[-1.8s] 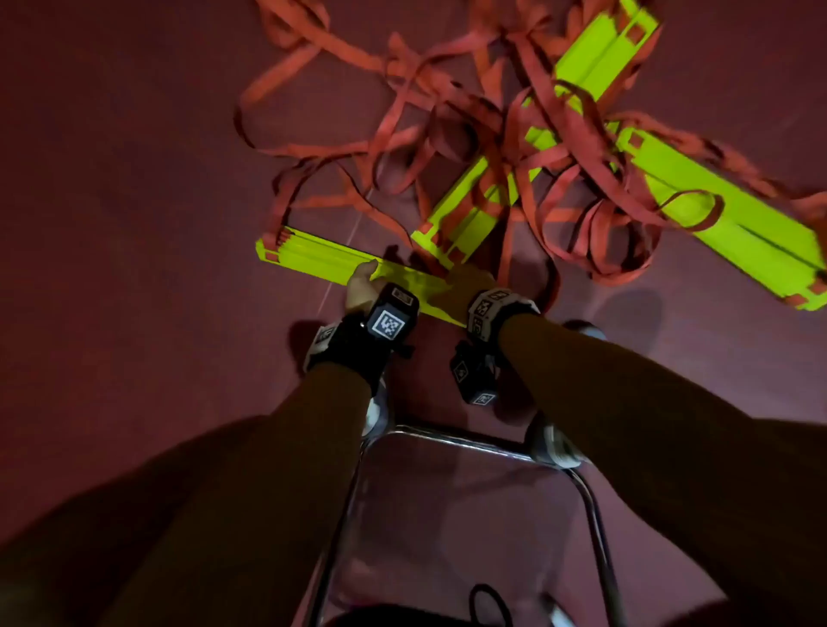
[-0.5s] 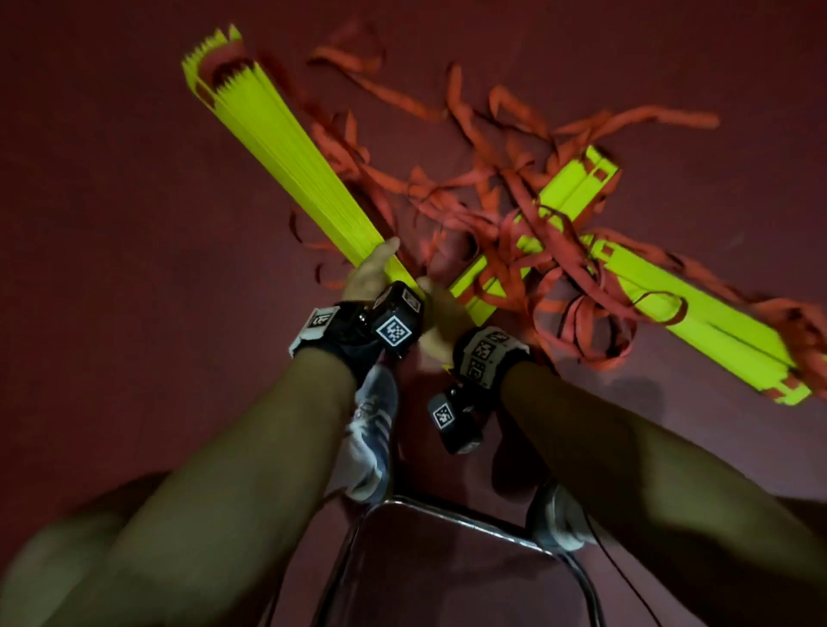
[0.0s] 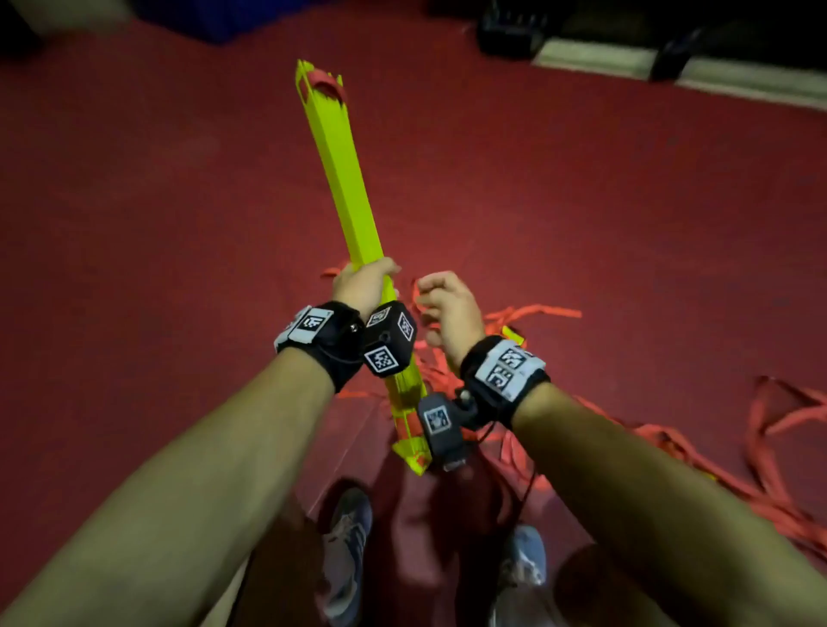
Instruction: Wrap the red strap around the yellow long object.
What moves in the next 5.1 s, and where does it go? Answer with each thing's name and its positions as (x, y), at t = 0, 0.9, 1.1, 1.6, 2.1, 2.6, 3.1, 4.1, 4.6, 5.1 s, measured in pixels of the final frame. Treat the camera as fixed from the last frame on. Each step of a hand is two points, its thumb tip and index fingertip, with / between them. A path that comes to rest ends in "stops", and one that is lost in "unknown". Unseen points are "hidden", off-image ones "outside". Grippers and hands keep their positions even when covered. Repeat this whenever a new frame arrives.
bundle of yellow slats: (366, 252) (556, 187) (525, 188) outside (293, 39) (292, 129) (318, 189) (397, 254) (405, 312) (421, 305)
red strap: (446, 368) outside outside outside (382, 114) (370, 146) (574, 347) (456, 94) (511, 110) (626, 225)
left hand: (396, 268)/(391, 275) (606, 223)/(583, 205) (608, 237)/(556, 221) (420, 34)/(385, 59) outside/(311, 74) (304, 70)/(306, 131) (422, 262)/(453, 176) (437, 186)/(432, 102) (471, 238)/(486, 177) (539, 182)/(473, 128)
right hand: (411, 292)/(413, 292) (790, 60)/(734, 77) outside (380, 115)/(442, 170) (389, 338)/(421, 293) (404, 283)/(446, 280) (429, 193)/(459, 245) (470, 123)/(497, 167) (511, 130)/(523, 159) (456, 74)/(529, 141)

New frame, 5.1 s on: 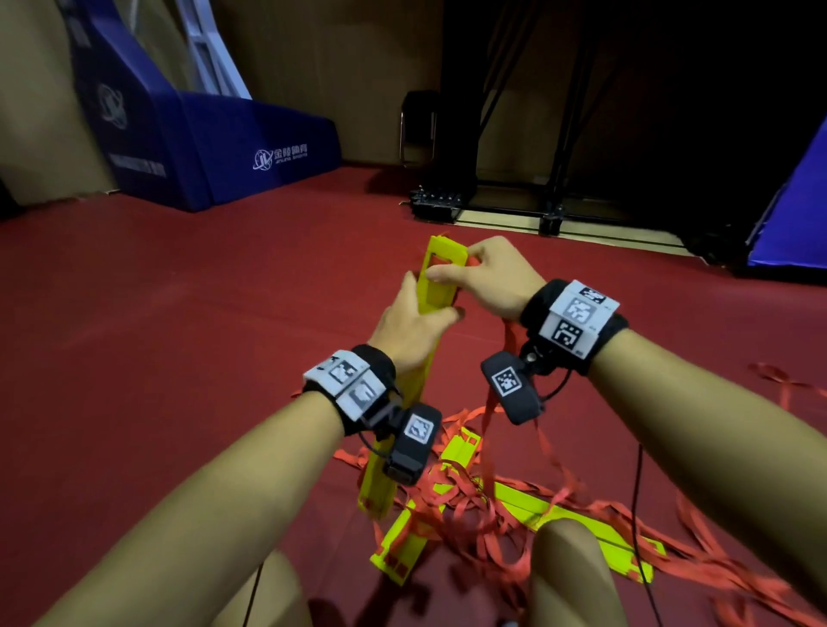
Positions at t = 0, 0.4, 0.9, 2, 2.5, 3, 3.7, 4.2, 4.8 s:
bundle of yellow slats: (412, 375) (432, 410) (406, 377) (423, 383) (407, 355) (400, 354) (429, 382) (409, 367) (411, 368)
red strap: (498, 323) (430, 265) (424, 271) (441, 234) (427, 245) (422, 250) (440, 236) (422, 242) (437, 243)
left hand: (464, 308)/(429, 283) (455, 311)/(454, 305) (437, 301)/(437, 308) (432, 279)/(462, 294) (436, 282)/(436, 292) (431, 288)/(422, 278) (469, 298)/(481, 296) (450, 281)/(446, 287) (454, 299)/(437, 284)
right hand: (424, 269)/(457, 292) (429, 269)/(453, 286) (437, 284)/(452, 294) (440, 237)/(451, 263) (444, 248)/(455, 259) (382, 253)/(428, 279) (425, 239)/(435, 242) (455, 259)/(463, 266) (413, 254)/(444, 270)

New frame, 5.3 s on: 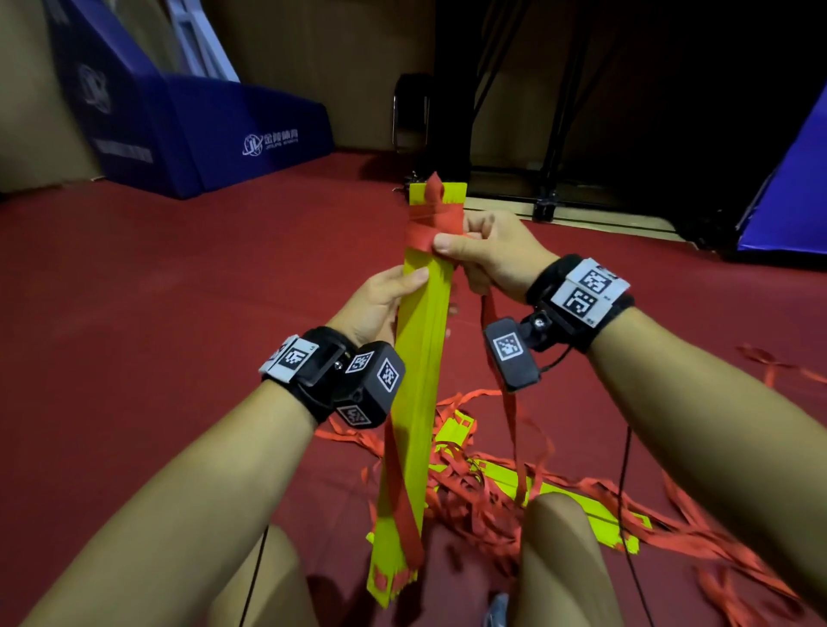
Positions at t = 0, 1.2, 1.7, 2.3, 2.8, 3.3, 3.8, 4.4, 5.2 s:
bundle of yellow slats: (416, 375) (425, 371) (411, 397) (429, 421) (413, 406) (413, 410) (403, 437) (421, 420) (409, 421)
red strap: (434, 228) (423, 244) (434, 279) (447, 303) (406, 308) (425, 346) (413, 380) (435, 366) (427, 361)
left hand: (434, 277)/(442, 275) (440, 296)/(422, 281) (428, 342)/(444, 328) (466, 342)/(448, 339) (428, 343)/(419, 340) (435, 378)/(435, 388) (428, 402)/(428, 408) (438, 398)/(438, 395) (424, 391)/(428, 393)
right hand: (426, 243)/(445, 251) (402, 254)/(437, 275) (426, 291)/(451, 305) (440, 312)/(468, 338) (395, 314)/(436, 331) (423, 352)/(438, 363) (413, 385)/(435, 402) (423, 376)/(439, 388) (428, 380)/(440, 389)

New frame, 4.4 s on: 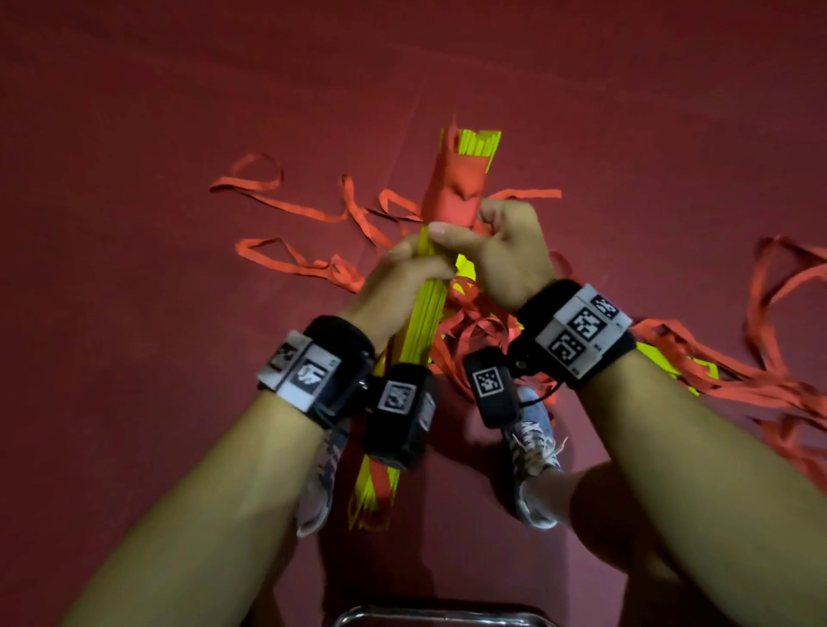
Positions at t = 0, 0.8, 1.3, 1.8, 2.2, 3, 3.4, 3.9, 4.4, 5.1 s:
bundle of yellow slats: (421, 323) (397, 313) (404, 317) (402, 303) (395, 299) (407, 285) (421, 279) (396, 290) (408, 283) (390, 293)
red strap: (455, 191) (432, 176) (453, 183) (429, 176) (396, 163) (421, 168) (444, 157) (426, 173) (446, 137) (427, 161)
left hand: (460, 276)/(459, 258) (427, 248)/(435, 248) (447, 256)/(434, 242) (442, 244)/(453, 258) (428, 215)/(436, 240) (443, 260)/(445, 251) (457, 275)/(461, 274) (436, 263)/(438, 244) (460, 245)/(466, 263) (421, 248)/(425, 253)
right hand: (424, 222)/(461, 245) (436, 222)/(463, 246) (414, 204)/(474, 238) (406, 216)/(438, 243) (451, 230)/(452, 246) (397, 223)/(434, 226) (418, 228)/(435, 221) (392, 211)/(449, 246) (432, 180)/(466, 223) (386, 208)/(441, 243)

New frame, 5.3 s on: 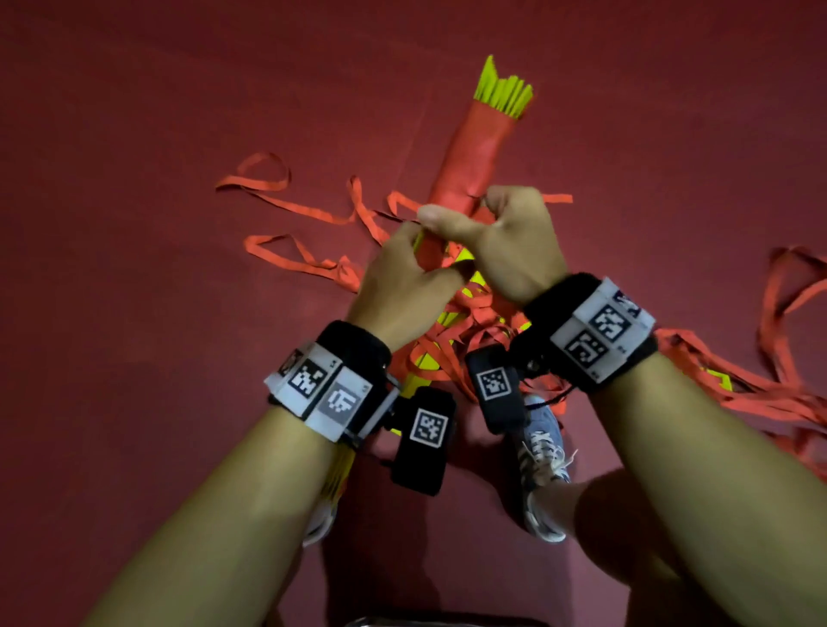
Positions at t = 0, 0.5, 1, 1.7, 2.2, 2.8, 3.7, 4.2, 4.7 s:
bundle of yellow slats: (419, 291) (426, 291) (403, 289) (428, 294) (406, 295) (436, 276) (419, 272) (424, 267) (417, 276)
red strap: (470, 162) (459, 151) (439, 170) (456, 121) (438, 159) (497, 120) (469, 158) (467, 137) (458, 143)
left hand: (471, 260)/(454, 245) (478, 255)/(484, 257) (450, 263)/(444, 266) (467, 253)/(464, 257) (450, 259)/(433, 244) (489, 265)/(485, 270) (455, 260)/(446, 275) (470, 261)/(460, 278) (454, 240)/(469, 256)
right hand: (417, 205)/(454, 238) (440, 208)/(481, 237) (442, 242)/(475, 253) (447, 182)/(485, 226) (436, 241)/(458, 258) (448, 199)/(464, 223) (416, 225)/(448, 252) (430, 213)/(495, 225) (437, 208)/(467, 251)

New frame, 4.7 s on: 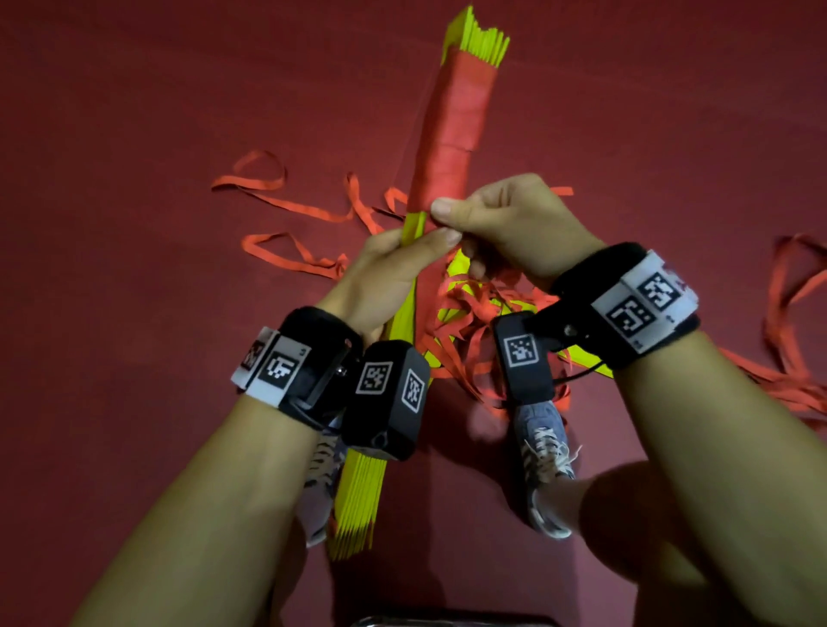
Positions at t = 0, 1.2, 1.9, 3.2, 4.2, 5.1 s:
red strap: (452, 136) (415, 145) (458, 122) (455, 132) (459, 134) (444, 130)
left hand: (451, 237)/(467, 253) (428, 258)/(439, 266) (467, 251)/(465, 273) (461, 258)/(472, 249) (469, 275)/(464, 285) (479, 286)/(466, 276)
right hand: (432, 204)/(464, 248) (410, 228)/(454, 253) (429, 196)/(467, 232) (433, 200)/(467, 213) (421, 217)/(479, 242) (414, 210)/(483, 236)

